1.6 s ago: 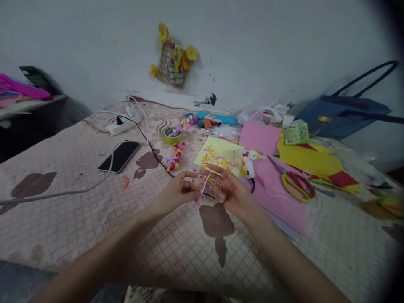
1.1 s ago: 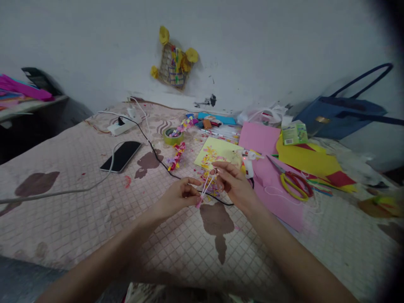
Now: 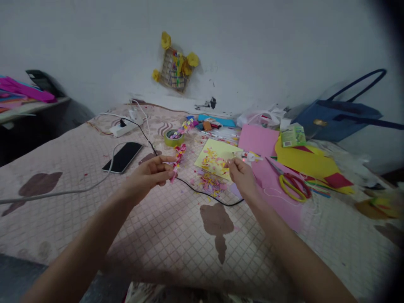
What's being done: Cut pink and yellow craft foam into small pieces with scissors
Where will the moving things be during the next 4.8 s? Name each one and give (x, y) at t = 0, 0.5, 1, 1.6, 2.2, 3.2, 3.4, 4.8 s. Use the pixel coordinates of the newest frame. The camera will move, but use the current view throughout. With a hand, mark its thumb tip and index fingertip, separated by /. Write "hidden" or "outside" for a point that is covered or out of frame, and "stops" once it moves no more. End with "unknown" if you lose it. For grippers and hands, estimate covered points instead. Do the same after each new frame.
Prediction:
white string with pink tip: (189, 168) (191, 176) (188, 180) (186, 184) (197, 200) (174, 200) stops
left hand: (178, 173)/(177, 162) (188, 179)/(190, 164) (183, 180)/(185, 167) (175, 196)/(178, 181) (196, 206)/(198, 192) (164, 194)/(164, 187) (152, 185)/(153, 178) (196, 163)/(198, 162)
right hand: (227, 161)/(226, 170) (220, 167)/(209, 158) (206, 183)/(203, 188) (241, 160)/(238, 165) (211, 180)/(203, 181) (220, 176)/(216, 175) (227, 174)/(222, 170) (242, 169)/(241, 169)

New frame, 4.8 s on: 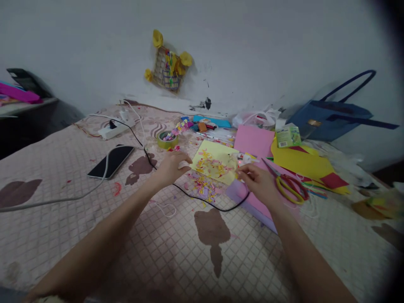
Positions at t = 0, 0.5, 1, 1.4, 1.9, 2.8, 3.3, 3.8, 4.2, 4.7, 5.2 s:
small pink butterfly cutout: hidden hidden hidden (187, 179) (202, 183) (207, 186) (209, 188) (252, 175) (203, 218) (198, 220) (198, 220)
left hand: (189, 167)/(192, 166) (184, 164)/(188, 162) (182, 183)/(188, 184) (183, 184)/(184, 185) (201, 183)/(200, 182) (195, 171)/(191, 176) (208, 195)/(211, 175) (189, 169)/(190, 171) (182, 160)/(185, 161) (183, 165)/(171, 168) (186, 166)/(183, 170)
right hand: (238, 172)/(237, 173) (225, 180)/(223, 182) (216, 180)/(216, 185) (220, 183)/(220, 187) (207, 186)/(206, 193) (207, 187)/(210, 192) (212, 188)/(215, 192) (252, 175)/(251, 176) (205, 217)/(204, 222) (226, 179)/(230, 188) (221, 175)/(219, 177)

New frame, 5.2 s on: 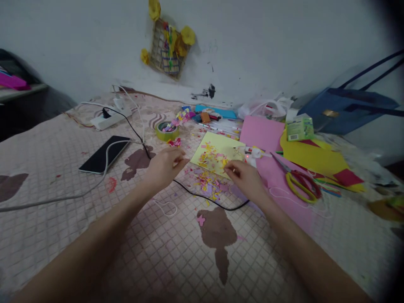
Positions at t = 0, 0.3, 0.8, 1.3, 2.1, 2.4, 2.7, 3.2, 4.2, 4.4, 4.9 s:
small pink foam piece: hidden hidden hidden hidden hidden hidden (225, 186) (214, 192) (217, 189) (217, 191) (216, 193)
left hand: (188, 161)/(184, 165) (185, 158)/(188, 153) (186, 160)/(189, 157) (187, 162)/(189, 160) (189, 165)/(190, 168) (190, 167)/(190, 170) (194, 169)/(194, 172) (218, 193)/(215, 188) (218, 194)/(217, 192) (219, 194)/(215, 192) (218, 195)/(213, 194)
right hand: (227, 170)/(224, 173) (218, 165)/(212, 163) (220, 162)/(218, 164) (242, 171)/(245, 177) (239, 184)/(237, 185) (229, 188)/(229, 188) (227, 187)/(228, 189) (217, 189)/(216, 188) (218, 189)/(221, 195) (216, 190)/(220, 196) (217, 189)/(218, 198)

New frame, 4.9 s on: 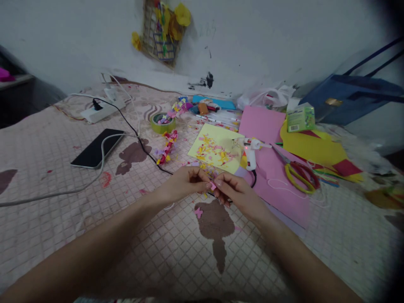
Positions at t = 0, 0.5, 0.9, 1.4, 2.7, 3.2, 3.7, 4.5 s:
small pink foam piece: (213, 185) (212, 183) (212, 183) (212, 184) (206, 178) (207, 174) (207, 174) (216, 187)
scissors with red and yellow handles: (295, 170) (295, 170) (295, 170) (295, 170) (295, 170) (310, 158) (322, 148) (237, 181)
left hand: (215, 187)/(210, 187) (216, 187)/(212, 183) (216, 188)/(212, 190) (216, 189)/(211, 191) (213, 178)/(207, 187) (213, 175)/(206, 183) (212, 175)/(205, 182) (220, 184)/(214, 192)
right hand: (214, 181)/(216, 190) (213, 183)/(217, 190) (214, 180)/(216, 190) (213, 183)/(216, 190) (248, 166)/(249, 174) unknown

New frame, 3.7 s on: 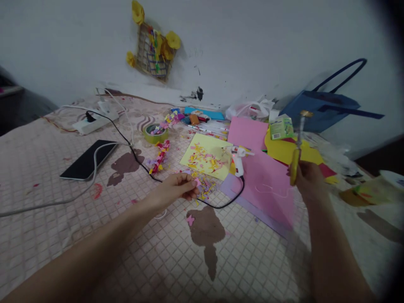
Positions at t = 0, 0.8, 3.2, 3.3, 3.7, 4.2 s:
small pink foam piece: (197, 182) (205, 194) (189, 170) (189, 170) (202, 186) (206, 193)
scissors with red and yellow handles: (297, 155) (223, 187) hidden hidden (219, 192) (222, 188)
left hand: (201, 183)/(196, 190) (209, 191)/(204, 199) (192, 170)/(188, 174) (191, 169)/(188, 174) (203, 185)/(200, 190) (207, 193)/(204, 197)
right hand: (287, 165)/(289, 168) (206, 194)/(211, 201) unknown

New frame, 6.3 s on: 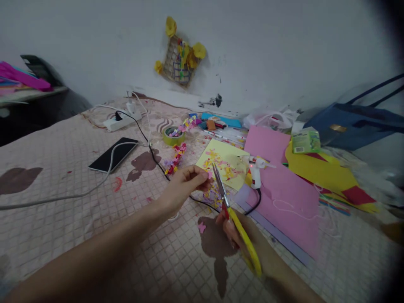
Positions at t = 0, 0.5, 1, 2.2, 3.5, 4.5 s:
small pink foam piece: (210, 177) (214, 170) (212, 171) stops
scissors with red and yellow handles: (231, 214) (237, 204) hidden (231, 214) stops
left hand: (210, 175)/(208, 179) (215, 165)/(212, 170) (214, 169)/(211, 175) (214, 172)/(212, 176) stops
right hand: (224, 220)/(221, 229) (231, 208)/(223, 216) unknown

